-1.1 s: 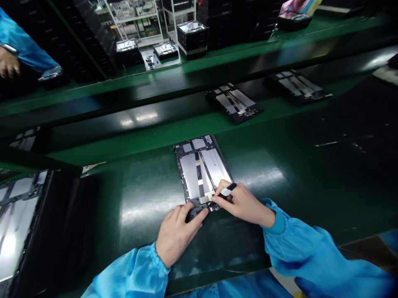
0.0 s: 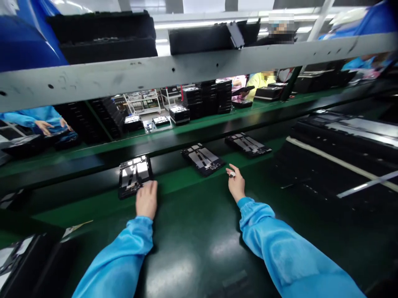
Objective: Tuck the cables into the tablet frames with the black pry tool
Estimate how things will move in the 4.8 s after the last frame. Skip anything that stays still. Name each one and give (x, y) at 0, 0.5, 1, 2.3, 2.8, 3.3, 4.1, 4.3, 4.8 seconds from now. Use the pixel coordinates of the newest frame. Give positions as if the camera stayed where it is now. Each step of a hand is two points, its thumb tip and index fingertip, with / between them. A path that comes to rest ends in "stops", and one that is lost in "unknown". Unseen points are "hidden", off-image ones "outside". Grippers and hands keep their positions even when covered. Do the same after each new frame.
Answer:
black pry tool with white tape: (232, 174) (222, 169) (236, 245) hidden hidden (224, 262) (224, 266) (221, 274) (218, 277)
black tablet frame with silver panel: (135, 175) (48, 220) stops
black tablet frame with silver panel: (203, 159) (196, 164) (190, 235) (187, 227) stops
left hand: (154, 193)/(160, 182) (188, 181)/(186, 171) (174, 281)/(175, 251) unknown
right hand: (228, 171)/(227, 165) (216, 166)/(218, 163) (223, 253)/(217, 232) unknown

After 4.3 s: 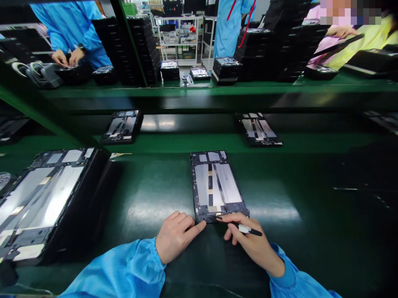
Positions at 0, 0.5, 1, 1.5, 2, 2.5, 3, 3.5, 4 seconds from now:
black pry tool with white tape: (243, 228) (240, 230) (241, 247) (246, 221) (222, 196) (221, 197) (221, 197) (221, 198) (236, 204)
left hand: (197, 227)/(205, 222) (199, 234)/(207, 229) (208, 270)/(219, 268) (206, 261)/(217, 259) (197, 229)/(203, 225) (197, 227)/(203, 225) (197, 227)/(203, 224) (196, 228)/(206, 222) (195, 227)/(206, 222)
right hand: (227, 222)/(220, 221) (224, 227)/(220, 225) (225, 248)/(229, 252) (229, 220)/(234, 226) (208, 202)/(214, 204) (208, 202)/(214, 204) (207, 203)/(214, 205) (208, 202)/(214, 204) (223, 204)/(227, 211)

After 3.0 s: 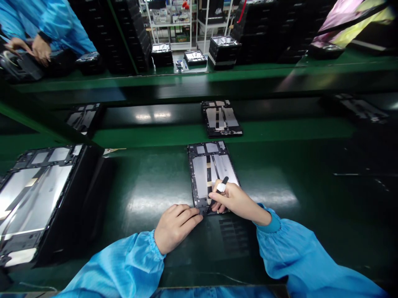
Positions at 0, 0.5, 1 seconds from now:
black pry tool with white tape: (220, 190) (220, 190) (235, 196)
right hand: (206, 196)/(213, 197) (207, 195)/(213, 197) (222, 196)/(226, 203)

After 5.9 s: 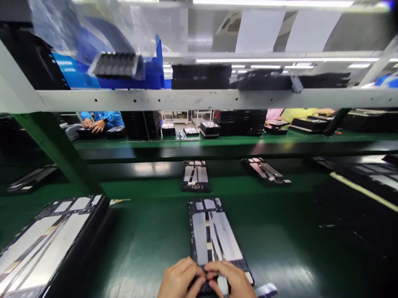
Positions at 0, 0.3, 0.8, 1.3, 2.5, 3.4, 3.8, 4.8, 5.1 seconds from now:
black pry tool with white tape: hidden (225, 285) (227, 285) (227, 284) (223, 289) (226, 286) (227, 286) (222, 290) (234, 291)
left hand: (203, 277)/(203, 280) (209, 289)/(209, 274) (206, 282)/(209, 285) (205, 284)/(209, 284) outside/(207, 289) (202, 293)/(207, 282) (206, 289)/(210, 290) (197, 296)/(207, 288) (198, 297)/(210, 287)

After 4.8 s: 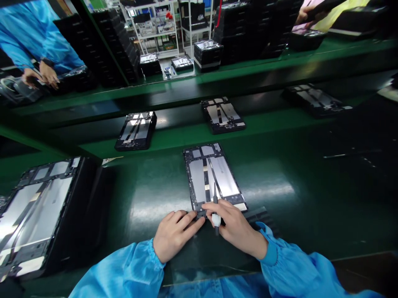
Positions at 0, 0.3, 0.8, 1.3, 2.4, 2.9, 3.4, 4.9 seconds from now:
black pry tool with white tape: (216, 219) (226, 220) (234, 222) (240, 222) (254, 209) (241, 211) (233, 214) (211, 185)
left hand: (193, 225)/(203, 218) (195, 225)/(205, 217) (195, 225)/(205, 216) (193, 226)/(203, 219) (206, 252)/(211, 245) (213, 259)/(219, 245) (212, 259)/(219, 245) (191, 219)/(197, 213)
right hand: (216, 216)/(200, 209) (216, 214)/(207, 212) (222, 220)/(215, 218) (225, 220)/(219, 218) (238, 212)/(236, 216) (227, 215)/(228, 219) (219, 220)/(224, 225) (196, 192)/(205, 194)

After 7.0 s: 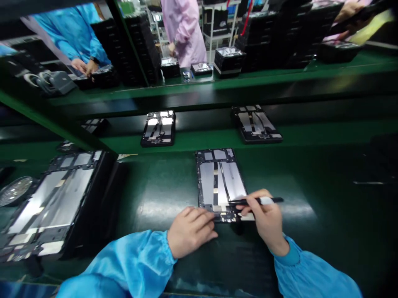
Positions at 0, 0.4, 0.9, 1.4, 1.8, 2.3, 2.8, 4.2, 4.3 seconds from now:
black pry tool with white tape: (258, 200) (258, 199) (246, 190) (277, 188) (260, 219) (239, 230) (225, 225) (247, 237) (256, 235)
black tablet frame with silver panel: (221, 185) (202, 123) (198, 120) stops
black tablet frame with silver panel: (159, 128) (159, 128) (156, 125) (202, 173) (224, 192) (226, 188) stops
left hand: (215, 230)/(217, 220) (199, 138)/(197, 132) (143, 123)/(138, 123) (178, 169)/(172, 164) (201, 222)/(201, 195) (209, 219)/(210, 212) (212, 225)/(211, 227) (202, 231)/(213, 223) (202, 231)/(213, 224)
right hand: (247, 195)/(249, 202) (247, 192)/(243, 190) (234, 184)/(229, 178) (266, 180)/(256, 171) (247, 231)/(251, 196) (229, 224)/(222, 210) (226, 226)/(212, 216) (234, 230)/(226, 227) (238, 229)/(231, 227)

